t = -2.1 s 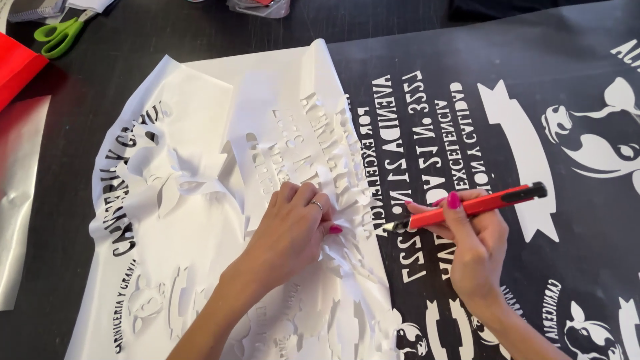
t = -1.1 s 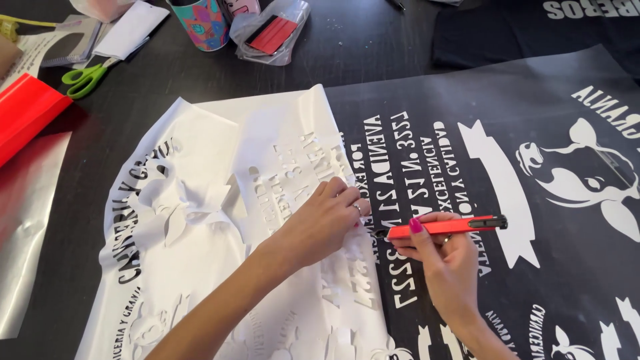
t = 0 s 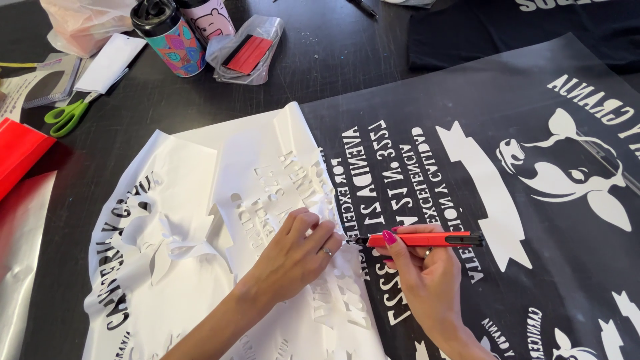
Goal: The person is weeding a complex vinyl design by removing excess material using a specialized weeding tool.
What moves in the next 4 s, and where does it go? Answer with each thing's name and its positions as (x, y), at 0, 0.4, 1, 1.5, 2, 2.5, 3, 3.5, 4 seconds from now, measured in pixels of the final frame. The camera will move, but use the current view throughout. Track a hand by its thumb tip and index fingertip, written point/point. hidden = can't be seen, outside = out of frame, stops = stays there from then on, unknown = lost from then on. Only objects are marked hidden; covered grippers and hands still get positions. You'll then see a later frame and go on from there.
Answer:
red utility knife: (420, 239) (423, 241) (434, 241) (424, 244) (425, 243) (432, 246) (431, 242) (436, 240) (444, 237)
white excess vinyl sheet with cutouts: (230, 243) (230, 243) (232, 244) (234, 241) (236, 239) (236, 248) (236, 255) (236, 260) (227, 276)
left hand: (316, 237)/(327, 240) (320, 246)/(334, 239) (370, 272)/(345, 255) (344, 256)/(336, 263) (340, 260)/(326, 275) (358, 284)/(350, 274) (350, 290)/(341, 293) (335, 295)/(330, 295) (336, 288)/(326, 294)
right hand: (389, 239)/(395, 237) (390, 239)/(396, 239) (405, 243)/(409, 240) (391, 245)/(397, 243) (391, 245)/(398, 243) (402, 250)/(405, 255) (404, 247)/(405, 249) (409, 245)/(412, 246) (414, 237)/(418, 236)

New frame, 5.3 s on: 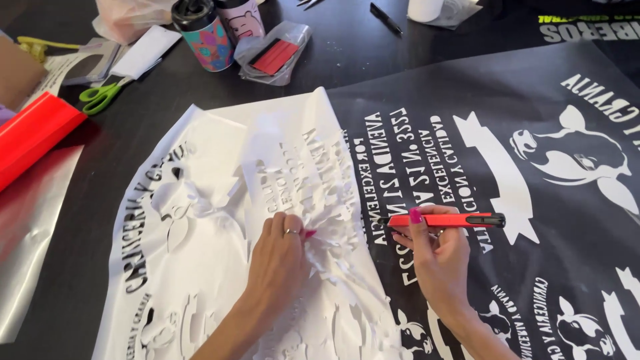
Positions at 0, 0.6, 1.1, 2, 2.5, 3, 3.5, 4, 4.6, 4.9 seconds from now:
red utility knife: (444, 220) (565, 144) (422, 151) (408, 151) (399, 148) (396, 150) (399, 153) (398, 155) (403, 147) (405, 147)
white excess vinyl sheet with cutouts: (250, 232) (237, 227) (239, 202) (234, 181) (226, 189) (230, 194) (233, 185) (235, 184) (237, 181) (239, 180)
left hand: (295, 235)/(298, 237) (306, 243)/(298, 239) (347, 182)/(333, 189) (317, 182)/(305, 185) (322, 181)/(315, 187) (331, 152)/(324, 162) (331, 155)/(330, 166) (332, 156)/(330, 166) (343, 154)/(335, 170) (336, 159)/(334, 172)
right hand: (412, 214)/(416, 214) (552, 141)/(526, 138) (397, 149)/(397, 155) (386, 150)/(384, 157) (372, 147)/(374, 151) (368, 148)/(370, 151) (371, 152)/(373, 152) (370, 155)/(371, 154) (375, 145)/(376, 146) (377, 145)/(374, 150)

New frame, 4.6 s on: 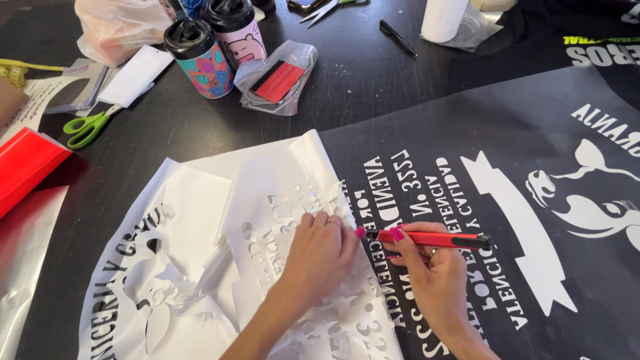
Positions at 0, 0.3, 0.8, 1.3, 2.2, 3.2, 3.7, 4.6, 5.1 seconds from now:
red utility knife: (430, 239) (432, 238) (429, 237) (431, 239) outside (396, 189) stops
white excess vinyl sheet with cutouts: (235, 263) (237, 261) (236, 260) (238, 261) (219, 286) (233, 253) (233, 256) (228, 264) (230, 259)
left hand: (357, 231)/(346, 246) (348, 235)/(345, 248) (345, 239)/(342, 250) (335, 245)/(327, 255) (345, 231)/(329, 230) (310, 206)/(308, 205) (307, 207)/(306, 207) (304, 207)/(301, 215) (306, 207)/(298, 217)
right hand: (397, 235)/(397, 231) (399, 234)/(395, 234) (397, 236)/(394, 234) (398, 236)/(396, 235) outside/(619, 173) (371, 185)/(370, 178) (377, 180)/(372, 175) (372, 187)/(365, 191) (372, 188)/(370, 189)

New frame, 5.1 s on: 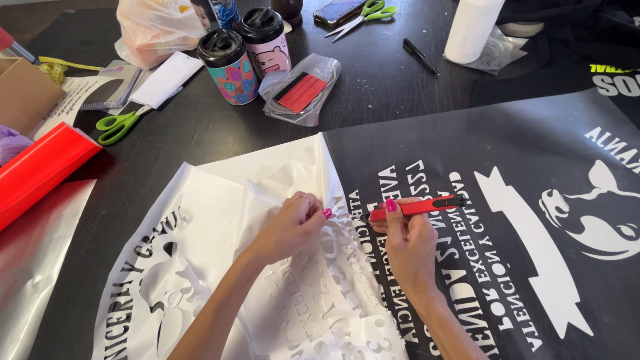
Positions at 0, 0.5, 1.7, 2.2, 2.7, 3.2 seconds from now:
left hand: (324, 217)/(315, 226) (326, 216)/(319, 224) (330, 216)/(323, 222) (326, 219)/(318, 227) (337, 213)/(331, 207) (351, 236)/(348, 224)
right hand: (391, 204)/(388, 204) (392, 204)/(388, 205) (390, 202)/(387, 203) (391, 205)/(388, 206) (405, 204)/(394, 215) (409, 203)/(395, 213)

